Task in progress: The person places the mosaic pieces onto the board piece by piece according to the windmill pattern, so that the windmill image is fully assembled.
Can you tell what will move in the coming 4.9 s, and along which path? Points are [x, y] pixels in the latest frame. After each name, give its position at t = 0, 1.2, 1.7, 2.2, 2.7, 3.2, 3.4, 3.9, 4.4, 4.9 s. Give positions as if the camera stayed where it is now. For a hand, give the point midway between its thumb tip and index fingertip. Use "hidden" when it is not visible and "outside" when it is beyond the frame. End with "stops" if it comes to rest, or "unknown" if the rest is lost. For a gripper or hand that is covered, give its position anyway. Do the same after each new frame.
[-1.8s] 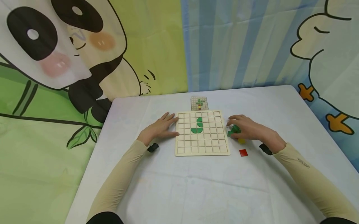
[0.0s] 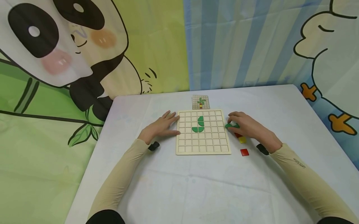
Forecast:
green quarter-circle mosaic piece: [228, 126] [213, 125] [208, 123] stops
right hand: [228, 127] [212, 127] [208, 123] [207, 123] [207, 124] [209, 124] [212, 123] [224, 120] [235, 124] [237, 128]

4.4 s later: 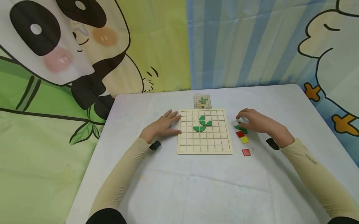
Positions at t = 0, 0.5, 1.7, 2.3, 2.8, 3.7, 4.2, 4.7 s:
green quarter-circle mosaic piece: [238, 127] [237, 127] [235, 121] [236, 121] [235, 119] [216, 122] stops
right hand: [237, 124] [239, 127] [233, 123] [234, 122] [233, 122] [213, 125] stops

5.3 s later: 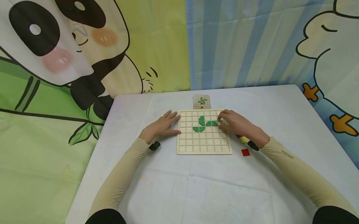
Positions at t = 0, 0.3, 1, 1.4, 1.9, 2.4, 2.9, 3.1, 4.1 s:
right hand: [217, 124] [220, 124] [227, 124] [231, 124] [232, 124] [232, 124] [233, 125] [233, 126] [239, 124]

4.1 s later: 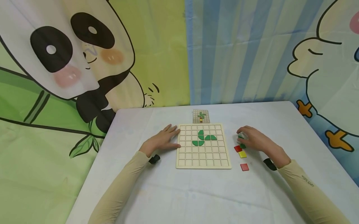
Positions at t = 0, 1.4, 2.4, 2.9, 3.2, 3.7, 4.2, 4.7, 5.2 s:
green quarter-circle mosaic piece: [241, 136] [239, 135] [233, 135] [231, 136] [230, 135] [230, 134] [229, 134] [228, 132] [217, 136]
right hand: [237, 139] [237, 136] [232, 137] [229, 138] [228, 136] [230, 137] [228, 136] [226, 133] [214, 139]

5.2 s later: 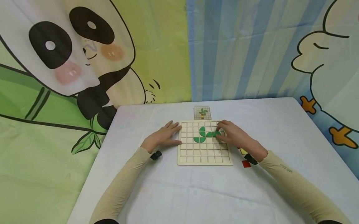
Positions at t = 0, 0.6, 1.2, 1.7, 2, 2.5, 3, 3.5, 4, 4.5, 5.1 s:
green quarter-circle mosaic piece: [218, 133] [211, 139] stops
green quarter-circle mosaic piece: [244, 143] [244, 143] [244, 143] [244, 143] [244, 143] [244, 142] [240, 133] [237, 131] stops
right hand: [216, 135] [208, 141] [206, 142] [216, 136] [229, 134] [242, 143] [240, 135] [237, 129] stops

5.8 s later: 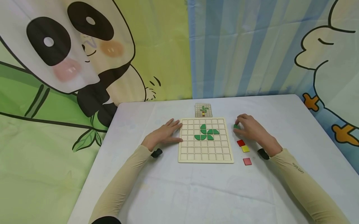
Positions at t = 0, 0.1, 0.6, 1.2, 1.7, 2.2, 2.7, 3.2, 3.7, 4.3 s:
green quarter-circle mosaic piece: [237, 127] [234, 128] [222, 136] [214, 142] [213, 143] stops
right hand: [234, 129] [233, 130] [220, 139] [216, 146] [211, 144] [208, 145] [214, 138] [231, 132] [240, 136] [239, 144]

